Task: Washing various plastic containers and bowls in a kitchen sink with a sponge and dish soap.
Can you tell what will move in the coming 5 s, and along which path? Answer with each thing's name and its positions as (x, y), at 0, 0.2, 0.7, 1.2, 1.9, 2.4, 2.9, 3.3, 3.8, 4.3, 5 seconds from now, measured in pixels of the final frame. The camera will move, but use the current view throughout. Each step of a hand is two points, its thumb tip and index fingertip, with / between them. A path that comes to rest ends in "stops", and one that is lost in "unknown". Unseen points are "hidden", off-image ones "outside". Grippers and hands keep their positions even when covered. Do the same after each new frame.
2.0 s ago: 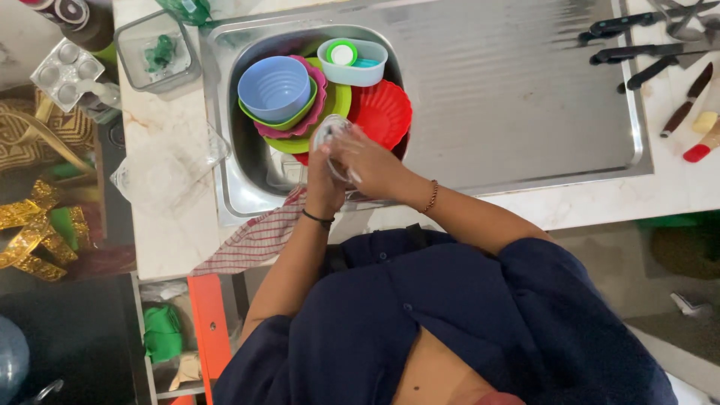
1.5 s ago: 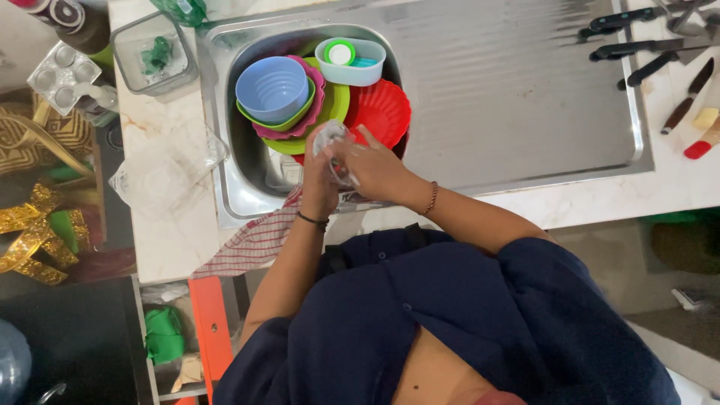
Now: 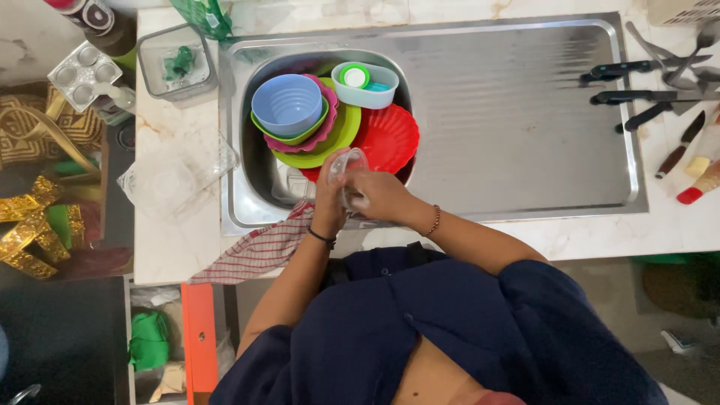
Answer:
small round clear plastic cup: (351, 178) (351, 180) (350, 176) (349, 173) (346, 168) (363, 181) (367, 180) (369, 176) (366, 165) (354, 156) (358, 162)
yellow-green sponge: hidden hidden hidden hidden (348, 186) (399, 150) (373, 151) (384, 150) (386, 147) (372, 155) (375, 145)
left hand: (344, 175)/(347, 151) (341, 175)/(347, 153) (338, 169)/(345, 148) (343, 165)/(348, 146) (333, 157)/(337, 137) (341, 171)/(342, 175) (355, 182)/(359, 178) (350, 180)/(352, 176) (343, 174)/(348, 174) (336, 169)/(341, 159) (334, 168)/(341, 169)
right hand: (350, 197)/(347, 185) (346, 186)/(349, 175) (346, 179)/(349, 168) (347, 176)/(348, 168) (344, 209)/(339, 180) (392, 145)/(393, 134) (366, 151)/(365, 146) (377, 141)/(372, 142) (382, 136)/(374, 138) (366, 149)/(358, 131) (361, 132)/(354, 135)

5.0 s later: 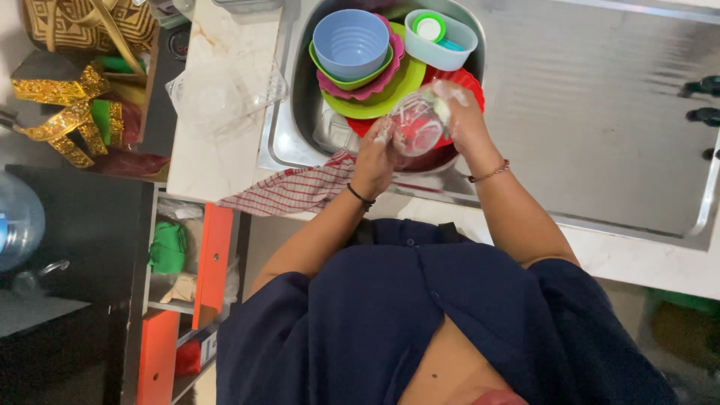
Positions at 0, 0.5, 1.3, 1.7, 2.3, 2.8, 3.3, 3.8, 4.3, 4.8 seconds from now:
small round clear plastic cup: (415, 124) (395, 120) (387, 134) (387, 128) (376, 109) (364, 115) (345, 123) (335, 106) (347, 106) (333, 104)
yellow-green sponge: (441, 109) (398, 158) (385, 130) (389, 114) (379, 139) (370, 144) (359, 131) (347, 118) (337, 115) (334, 106)
left hand: (389, 124)/(396, 127) (381, 119)/(384, 90) (373, 121)/(381, 100) (381, 117)/(385, 97) (366, 104)/(371, 79) (362, 115)/(365, 94) (338, 112)/(348, 97) (315, 90)/(331, 73) (338, 94)/(344, 95) (310, 89)/(316, 96)
right hand: (430, 91)/(420, 93) (400, 148)/(403, 142) (397, 150)/(376, 132) (393, 164)/(381, 132) (395, 162)/(374, 135) (373, 153)/(360, 138) (346, 144)/(334, 129) (349, 126)/(347, 110) (357, 118)/(357, 96) (348, 127)/(343, 106)

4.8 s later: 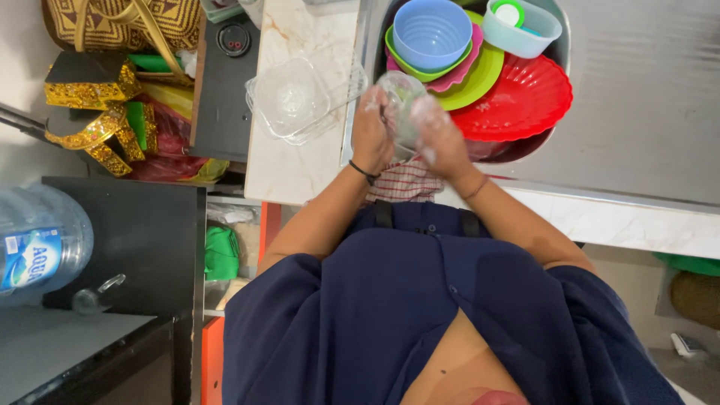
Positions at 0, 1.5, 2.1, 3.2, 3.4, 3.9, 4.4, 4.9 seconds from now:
small round clear plastic cup: (401, 107) (298, 84) (285, 98) stops
yellow-green sponge: (404, 110) (442, 137) (481, 125) (422, 105) (424, 107) (409, 121) (445, 84) (443, 90)
clear plastic compartment box: hidden (415, 119) (442, 97) (453, 47) (448, 50) (445, 57) (478, 73) (478, 80)
left hand: (375, 91)/(382, 99) (322, 100)/(303, 77) (363, 113)/(335, 67) (407, 97)/(422, 59) (413, 109)/(416, 51) (404, 107)/(410, 48) (421, 132)/(443, 101) (419, 137)/(441, 102)
right hand: (417, 131)/(414, 109) (444, 140)/(449, 137) (471, 118)/(468, 111) (418, 159)/(411, 115) (403, 165)/(422, 106) (410, 152)/(417, 110) (453, 108)/(446, 81) (449, 106)/(446, 82)

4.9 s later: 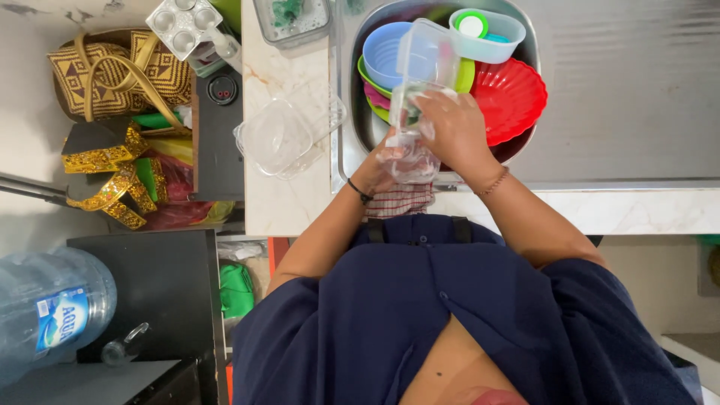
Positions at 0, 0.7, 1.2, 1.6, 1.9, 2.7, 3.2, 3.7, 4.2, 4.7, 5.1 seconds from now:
yellow-green sponge: (414, 108) (415, 128) (447, 102) (420, 110) (404, 114) (396, 121) (414, 104) (410, 141) (422, 78) (434, 82) (434, 106)
clear plastic compartment box: (421, 101) (414, 108) (423, 127) (411, 109) (372, 77) (369, 80) (403, 103) (404, 122) (420, 106) (420, 119) (437, 106)
left hand: (400, 155)/(418, 118) (397, 156)/(410, 115) (378, 140)/(420, 119) (434, 164)/(383, 83) (367, 106)/(371, 67) (373, 109)/(368, 67) (401, 131)/(411, 112) (399, 149)/(410, 120) (400, 143)/(391, 93) (403, 149)/(399, 99) (415, 151)/(408, 100)
right hand: (423, 122)/(415, 100) (423, 135)/(420, 118) (432, 112)/(440, 88) (411, 128)/(410, 113) (411, 134)/(406, 112) (405, 144)/(390, 129) (433, 128)/(418, 106) (425, 146)/(416, 132) (424, 121)/(412, 87) (424, 119)/(420, 85) (430, 128)/(432, 101)

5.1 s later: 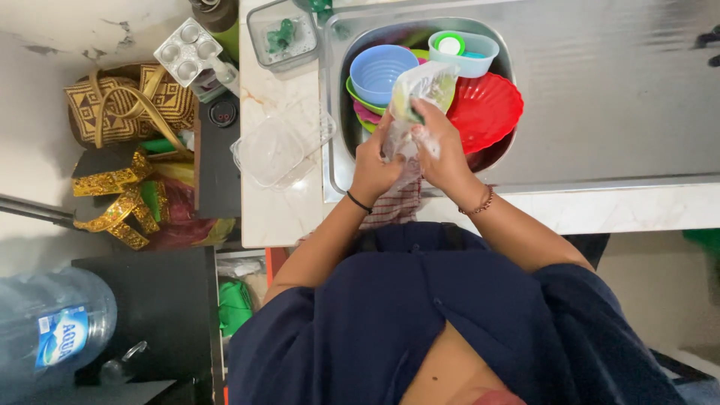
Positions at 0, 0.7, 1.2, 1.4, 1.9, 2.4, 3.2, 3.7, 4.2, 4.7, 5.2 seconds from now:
yellow-green sponge: (411, 111) (499, 70) (438, 106) (436, 81) (414, 136) (460, 108) (448, 138) (462, 111) (455, 138) (477, 143) (471, 120)
clear plastic compartment box: (416, 113) (457, 116) (441, 122) (438, 123) (416, 101) (427, 127) (454, 95) (448, 110) (435, 88) (439, 96) (456, 97)
left hand: (398, 156)/(390, 108) (424, 111)/(430, 111) (426, 113)/(433, 112) (417, 110)/(421, 103) (381, 107)/(393, 112) (389, 110)/(399, 121) (413, 96)/(425, 102) (409, 107)/(422, 114) (383, 106)/(397, 110) (386, 101)/(395, 96) (411, 101)/(424, 113)
right hand: (409, 132)/(408, 106) (507, 55)/(495, 59) (444, 116)/(445, 107) (453, 88)/(447, 78) (428, 141)/(425, 130) (460, 116)/(458, 107) (449, 146)/(446, 135) (469, 106)/(466, 93) (466, 153)/(458, 146) (480, 141)/(476, 133) (467, 126)/(468, 111)

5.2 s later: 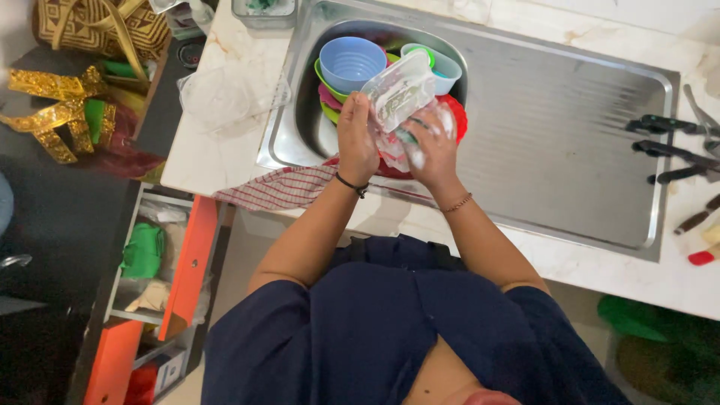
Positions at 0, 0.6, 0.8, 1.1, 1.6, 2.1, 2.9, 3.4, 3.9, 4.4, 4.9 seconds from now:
yellow-green sponge: (407, 133) (420, 121) (402, 149) (400, 129) (471, 122) (513, 100) (485, 99) (481, 109) (478, 119) (514, 85) (459, 105)
clear plastic compartment box: (399, 107) (371, 99) (372, 93) (363, 87) (407, 98) (439, 122) (447, 107) (450, 101) (454, 99) (462, 117) (444, 106)
left hand: (358, 97)/(368, 112) (318, 97)/(329, 94) (320, 90)/(332, 78) (309, 89)/(319, 75) (328, 93)/(345, 73) (387, 132)/(395, 132) (396, 130)/(403, 142) (408, 142)/(406, 159) (405, 137)/(404, 152) (410, 145)/(404, 163) (397, 131)/(403, 143)
right hand: (403, 138)/(406, 122) (410, 136)/(416, 120) (399, 155)/(398, 143) (400, 148)/(393, 135) (456, 128)/(485, 102) (485, 111)/(507, 78) (483, 104)/(494, 77) (473, 110)/(480, 101) (469, 119)/(475, 107) (504, 88)/(509, 65) (440, 136)/(445, 108)

